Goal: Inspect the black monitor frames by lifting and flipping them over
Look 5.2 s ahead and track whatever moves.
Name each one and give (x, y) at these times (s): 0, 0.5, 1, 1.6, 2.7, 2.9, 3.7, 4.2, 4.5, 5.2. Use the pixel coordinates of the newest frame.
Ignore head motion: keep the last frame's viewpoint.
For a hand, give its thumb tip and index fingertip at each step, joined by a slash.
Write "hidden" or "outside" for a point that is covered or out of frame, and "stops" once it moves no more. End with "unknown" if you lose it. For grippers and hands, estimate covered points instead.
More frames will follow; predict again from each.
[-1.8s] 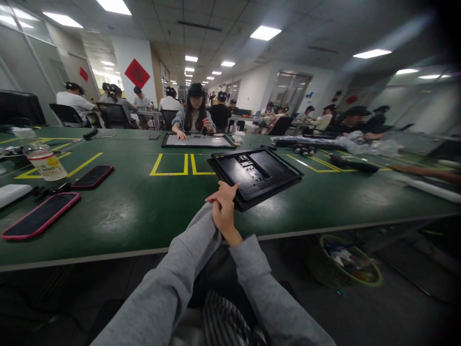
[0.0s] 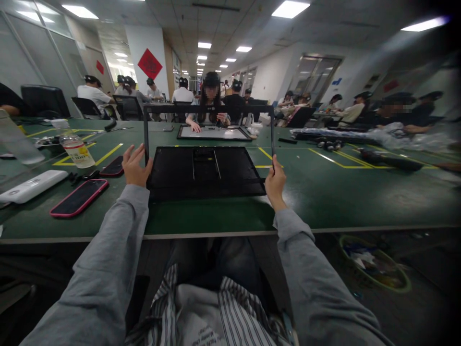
black monitor bezel frame: (210, 149) (206, 166) (205, 169) (210, 168) (210, 170) (209, 169) (210, 169) (211, 171) (211, 171) (222, 170)
left hand: (151, 160)/(148, 148) (154, 172)/(153, 165) (156, 175)/(152, 169) (161, 175)/(159, 167) (158, 175)/(157, 174) (158, 172)/(155, 171) (158, 172)/(157, 170) (160, 174)/(157, 172) (159, 172)/(157, 171) (176, 172)/(157, 161)
right hand: (272, 170)/(272, 156) (263, 178)/(262, 168) (259, 179)/(259, 171) (264, 181)/(265, 173) (264, 181)/(265, 176) (266, 178)/(265, 171) (265, 180)/(265, 170) (264, 180)/(264, 170) (266, 179)/(265, 169) (282, 175)/(282, 168)

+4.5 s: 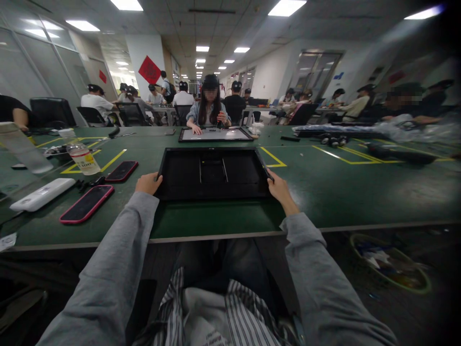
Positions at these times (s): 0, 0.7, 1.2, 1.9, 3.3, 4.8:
black monitor bezel frame: (213, 173) (225, 172) (260, 168) (304, 168) (246, 173) (223, 174)
black monitor back cover: (213, 174) (215, 174) (243, 170) (292, 169) (225, 174) (223, 174)
left hand: (162, 177)/(160, 175) (179, 176)/(160, 166) (213, 176)/(192, 167) (259, 188)/(255, 180) (173, 181)/(172, 180) (173, 184)/(172, 179)
right hand: (269, 179)/(268, 169) (286, 174)/(286, 167) (252, 176)/(247, 172) (267, 182)/(267, 177) (226, 180)/(222, 179) (282, 180)/(284, 175)

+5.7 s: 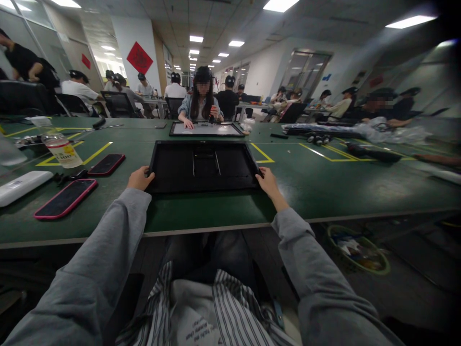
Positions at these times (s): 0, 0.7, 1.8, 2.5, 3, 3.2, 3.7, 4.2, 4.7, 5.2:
black monitor bezel frame: (205, 165) (204, 167) (204, 167) (204, 168) (208, 170) stops
right hand: (256, 174)/(258, 168) (259, 176)/(259, 170) (260, 175)/(259, 171) (261, 174)/(260, 170) (265, 175)/(264, 171) (266, 175)/(265, 171) (270, 178)/(269, 173) stops

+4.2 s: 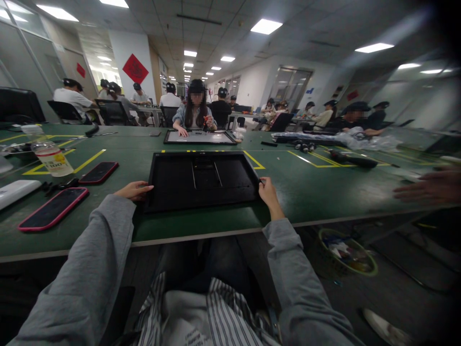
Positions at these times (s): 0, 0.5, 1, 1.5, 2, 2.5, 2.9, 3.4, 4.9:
black monitor bezel frame: (204, 179) (204, 179) (204, 180) (208, 178) (208, 179) (209, 179) (209, 180) (211, 179) (248, 174)
black monitor back cover: (204, 180) (204, 180) (204, 181) (208, 179) (208, 180) (209, 180) (209, 181) (211, 180) (248, 175)
left hand: (156, 188)/(152, 186) (156, 188)/(152, 185) (156, 188)/(153, 185) (165, 186)/(159, 183) (164, 187)/(159, 183) (165, 187)/(160, 184) (166, 186)/(161, 183) (166, 185)/(162, 183) (197, 173)/(194, 174)
right hand: (261, 184)/(260, 179) (261, 184)/(260, 179) (261, 184)/(260, 179) (265, 184)/(264, 179) (265, 185)/(263, 180) (266, 185)/(265, 180) (267, 185)/(266, 180) (268, 186)/(267, 180) (206, 189)/(208, 174)

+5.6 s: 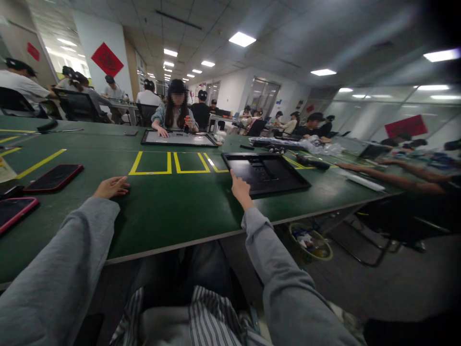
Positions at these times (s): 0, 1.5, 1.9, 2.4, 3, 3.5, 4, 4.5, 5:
black monitor bezel frame: (265, 173) (255, 178) (227, 182) (203, 184) (206, 183) (249, 175) (279, 174) (278, 167) (283, 170)
black monitor back cover: (265, 174) (253, 179) (224, 183) (201, 185) (205, 184) (248, 176) (278, 175) stops
left hand: (127, 180)/(127, 180) (134, 180)/(131, 183) (144, 179)/(141, 183) (147, 179)/(142, 185) (145, 176)/(144, 182) (144, 179)/(146, 180) (146, 180)/(147, 182) stops
right hand: (235, 185)/(234, 170) (215, 189)/(216, 175) (171, 199)/(175, 179) (132, 206)/(138, 185) (141, 203)/(145, 179) (213, 189)/(213, 173) (257, 189)/(256, 177) (261, 180)/(264, 182) (263, 181)/(267, 182)

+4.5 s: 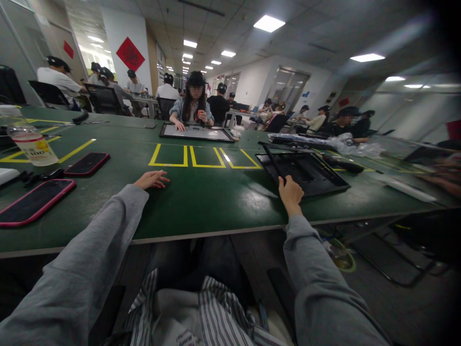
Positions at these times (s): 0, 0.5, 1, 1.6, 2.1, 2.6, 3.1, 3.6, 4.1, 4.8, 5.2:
black monitor bezel frame: (303, 166) (308, 169) (304, 174) (291, 177) (235, 182) (214, 180) (204, 179) (200, 174) (199, 177) (193, 175) (193, 174)
black monitor back cover: (301, 174) (301, 174) (301, 174) (287, 177) (230, 181) (209, 180) (200, 179) (200, 179) (199, 179) (194, 178) (194, 177)
left hand: (166, 172)/(167, 174) (167, 173)/(168, 176) (166, 173)/(168, 175) (165, 172)/(167, 174) (168, 170)/(167, 173) (160, 167)/(156, 168) (153, 171)/(147, 162) (143, 169)/(140, 161) (144, 171)/(140, 166) (140, 168)/(134, 163) (139, 167)/(136, 164)
right hand: (281, 179)/(285, 181) (284, 180)/(288, 182) (275, 181)/(286, 176) (244, 181)/(250, 171) (170, 192)/(176, 175) (169, 180)/(170, 170) (258, 184)/(264, 181) (256, 180)/(256, 172) (251, 182)/(251, 176) (247, 178)/(248, 174) (247, 176)/(247, 173)

